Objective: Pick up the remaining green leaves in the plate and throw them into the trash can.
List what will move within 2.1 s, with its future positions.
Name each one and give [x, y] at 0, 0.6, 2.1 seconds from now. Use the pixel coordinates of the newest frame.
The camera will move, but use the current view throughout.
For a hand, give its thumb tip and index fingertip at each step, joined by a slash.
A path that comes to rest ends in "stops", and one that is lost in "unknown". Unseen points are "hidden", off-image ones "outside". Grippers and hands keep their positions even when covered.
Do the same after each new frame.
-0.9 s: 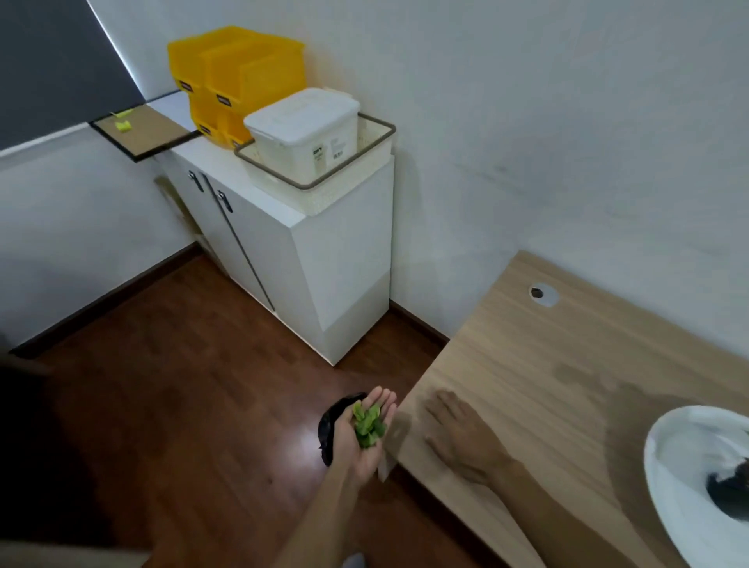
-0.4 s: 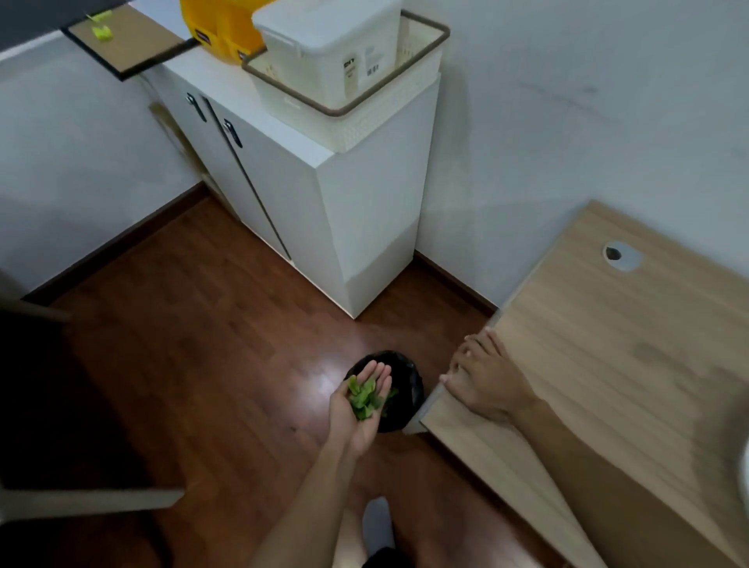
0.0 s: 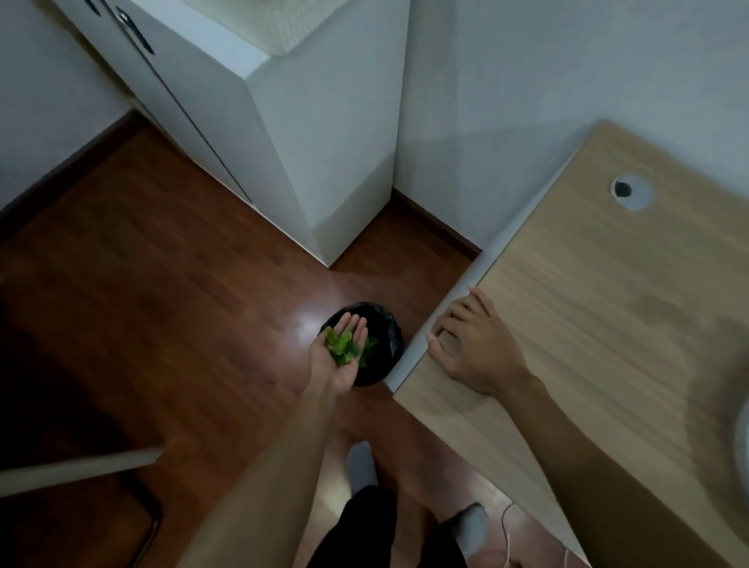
bunch of green leaves: [342, 345] [352, 343] [379, 365]
left hand: [335, 329]/[355, 318] [343, 326]/[358, 327] [380, 308]/[386, 320]
right hand: [430, 330]/[437, 335] [433, 327]/[437, 330] [427, 325]/[418, 313]

